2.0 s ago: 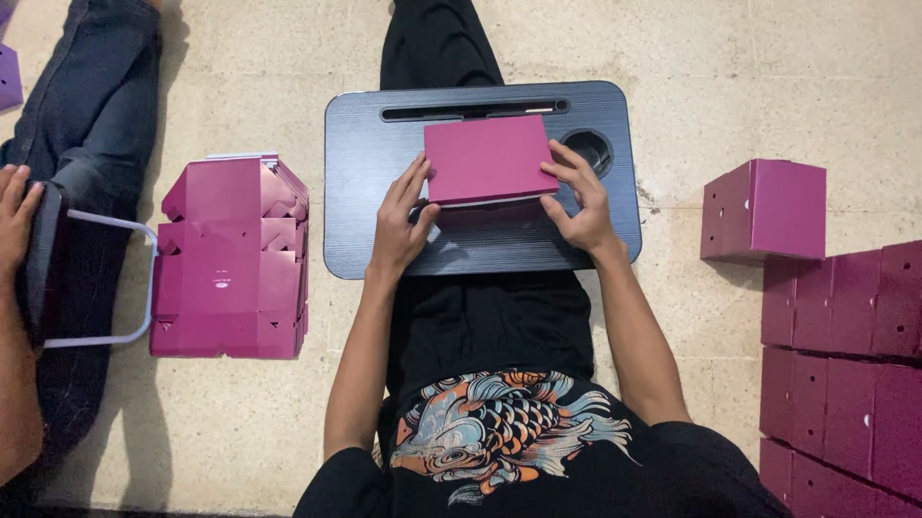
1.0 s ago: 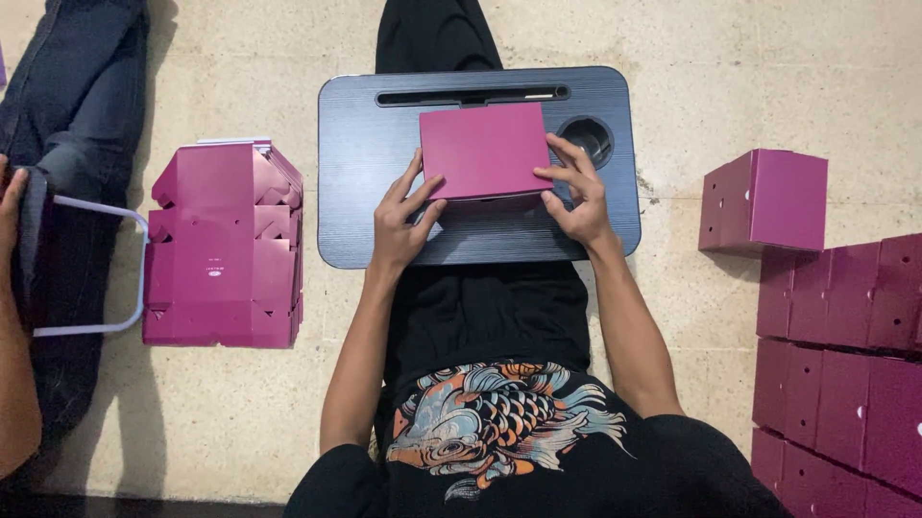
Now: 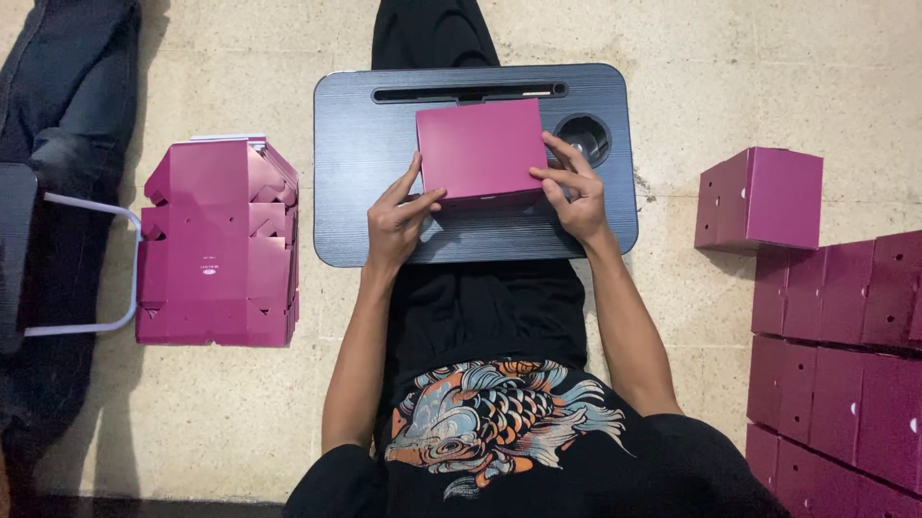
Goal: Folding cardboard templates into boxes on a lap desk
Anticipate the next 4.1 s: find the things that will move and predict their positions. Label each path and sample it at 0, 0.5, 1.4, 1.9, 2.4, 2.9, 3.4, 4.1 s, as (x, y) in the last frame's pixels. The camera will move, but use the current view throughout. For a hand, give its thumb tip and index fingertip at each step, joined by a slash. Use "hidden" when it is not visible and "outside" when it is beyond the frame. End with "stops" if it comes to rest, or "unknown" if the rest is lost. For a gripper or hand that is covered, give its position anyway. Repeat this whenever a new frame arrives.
folded magenta cardboard box: (481, 152) (481, 153) (480, 154) (481, 154) (482, 156) (481, 155) (480, 157) (549, 145)
left hand: (439, 201)/(443, 191) (441, 201)/(446, 190) (432, 196)/(417, 149) (434, 192)/(413, 142) (430, 193)/(412, 142) (429, 194)/(413, 141) (460, 218)/(414, 145) (504, 190)/(476, 129)
right hand: (542, 180)/(532, 168) (541, 180)/(549, 130) (541, 177)/(540, 133) (539, 178)/(541, 129) (550, 166)/(539, 134) (546, 166)/(541, 136) (547, 169)/(539, 140) (599, 211)/(639, 154)

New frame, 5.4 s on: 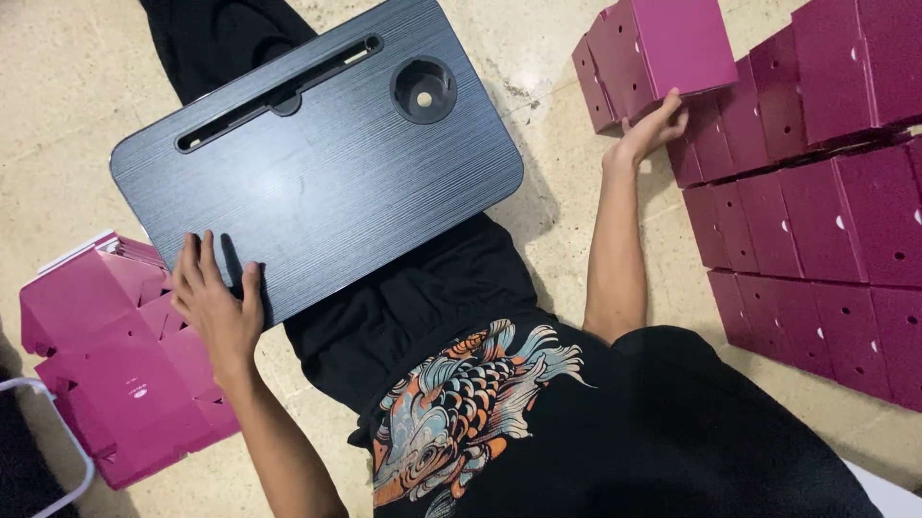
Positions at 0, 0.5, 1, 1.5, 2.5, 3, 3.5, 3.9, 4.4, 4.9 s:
left hand: (252, 263)/(208, 235) (252, 260)/(218, 236) (251, 259)/(218, 236) (251, 260)/(216, 237) (250, 263)/(215, 239) (251, 262)/(215, 239) (251, 263)/(216, 240) (250, 263)/(215, 241) (250, 263)/(216, 240) (214, 265)/(186, 259)
right hand: (675, 94)/(685, 106) (678, 81)/(684, 87) (676, 79)/(680, 83) (697, 95)/(691, 94) (611, 105)/(698, 105) (613, 103)/(703, 88) (596, 107)/(679, 103) (614, 103)/(690, 109) (601, 116)/(690, 106) (542, 117)/(512, 115)

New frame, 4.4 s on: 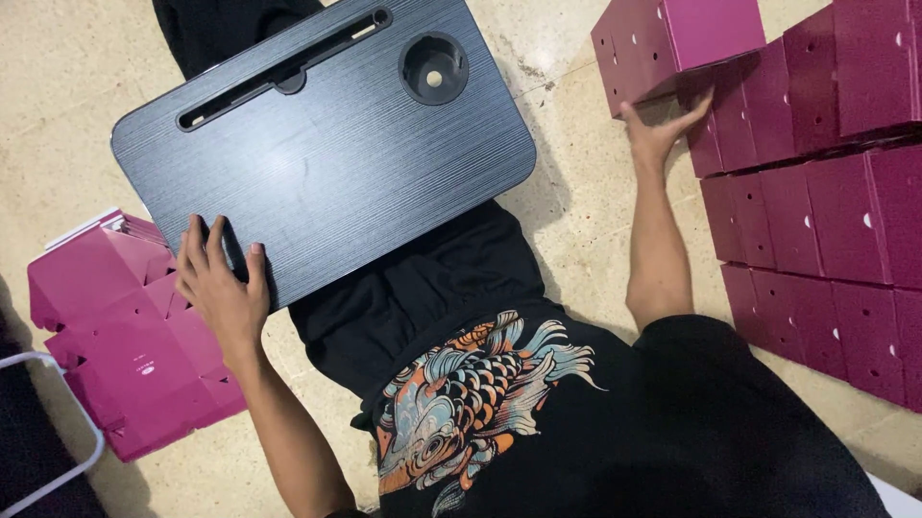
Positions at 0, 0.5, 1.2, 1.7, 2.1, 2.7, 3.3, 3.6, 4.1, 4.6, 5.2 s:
flat magenta and white box template: (128, 340) (128, 340) (128, 340) (128, 340) (128, 340) (127, 338) (130, 336) (130, 333) (138, 329) (142, 325) (131, 318)
left hand: (255, 244)/(220, 220) (218, 245)/(189, 238) (327, 296)/(321, 287) (382, 363)/(376, 363) (351, 300)/(341, 289) (254, 376)/(211, 374) (255, 385)/(223, 373) (259, 384)/(224, 374) (260, 383)/(231, 377) (230, 393)/(227, 384) (186, 394)/(173, 397)
right hand: (621, 100)/(716, 91) (560, 100)/(528, 97) (491, 109)/(483, 107) (509, 110)/(501, 90) (519, 107)/(512, 86) (526, 106)/(520, 84) (530, 102)/(521, 83) (523, 104)/(509, 79) (515, 100)/(502, 75) (520, 96)/(508, 72) (526, 93)/(513, 71)

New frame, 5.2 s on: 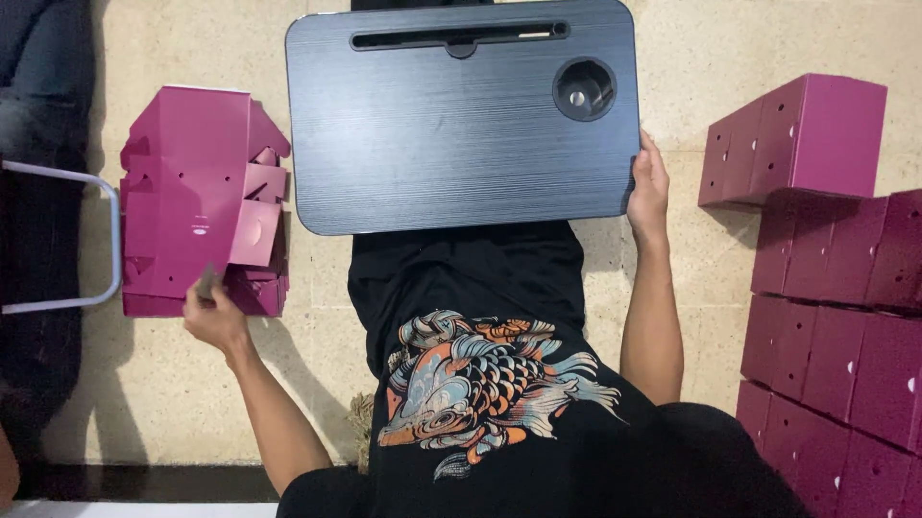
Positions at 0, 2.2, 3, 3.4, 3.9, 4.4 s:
flat magenta and white box template: (202, 193) (171, 135) (484, 215) (493, 221) (496, 219) (478, 216)
left hand: (215, 281)/(203, 278) (10, 178)/(8, 138) (424, 377)/(430, 334) (377, 244)/(380, 252) (488, 173)/(475, 119) (470, 170)/(463, 115)

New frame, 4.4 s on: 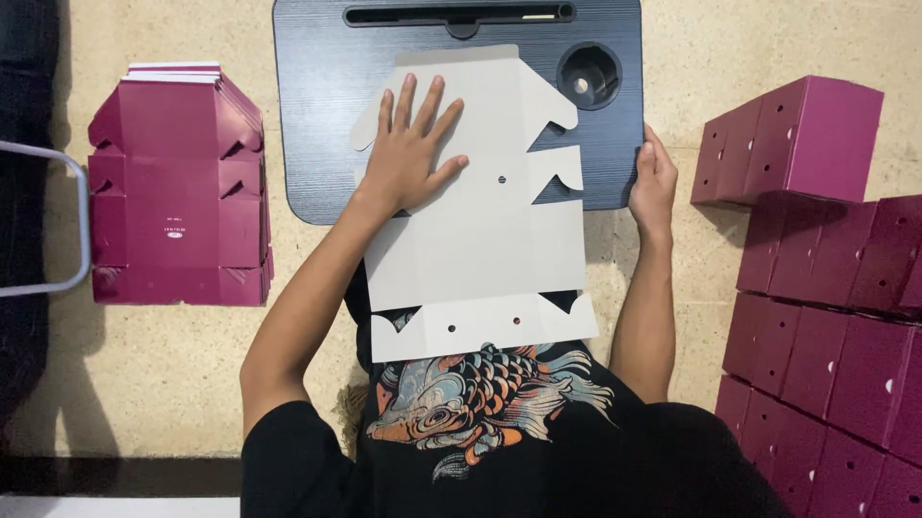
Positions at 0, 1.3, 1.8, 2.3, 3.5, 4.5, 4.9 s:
left hand: (467, 158)/(461, 100) (457, 121)/(463, 79) (465, 116)/(466, 79) (471, 123)/(470, 79) (464, 115)/(468, 79) (447, 103)/(429, 53) (436, 95)/(438, 53)
right hand: (648, 141)/(640, 123) (472, 100)/(470, 69) (471, 89)/(470, 64) (475, 93)/(473, 65) (470, 83)/(473, 31) (473, 94)/(476, 70) (435, 78)/(435, 59)

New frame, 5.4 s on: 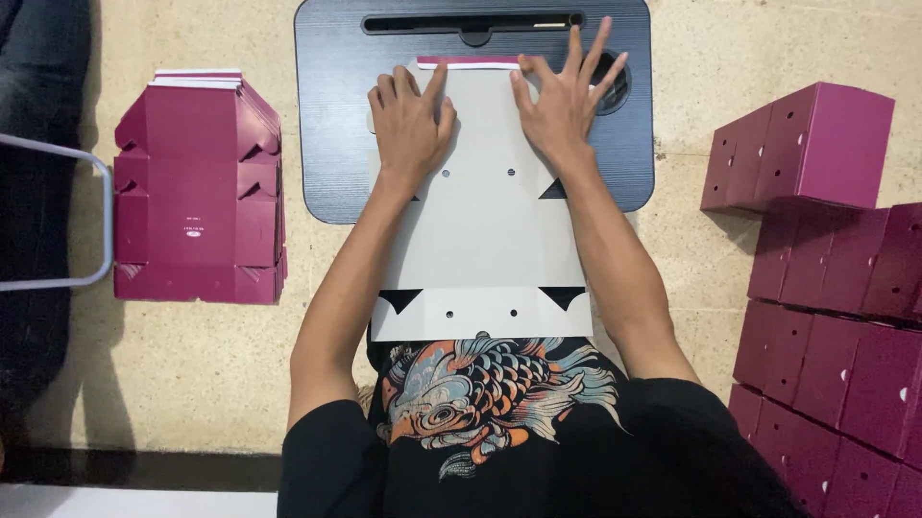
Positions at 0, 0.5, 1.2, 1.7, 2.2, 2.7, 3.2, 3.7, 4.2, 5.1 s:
left hand: (445, 100)/(442, 61) (452, 103)/(439, 56) (451, 104)/(434, 55) (530, 110)/(519, 60) (465, 94)/(462, 54) (440, 94)/(444, 63) (443, 93)/(443, 58) (434, 91)/(421, 52) stops
right hand: (511, 71)/(515, 63) (468, 79)/(472, 69) (526, 84)/(528, 67) (537, 87)/(532, 64) (540, 92)/(533, 65) (519, 89)/(511, 62) (446, 82)/(444, 61) (518, 80)/(520, 70) (449, 89)/(453, 66) (518, 83)/(525, 68)

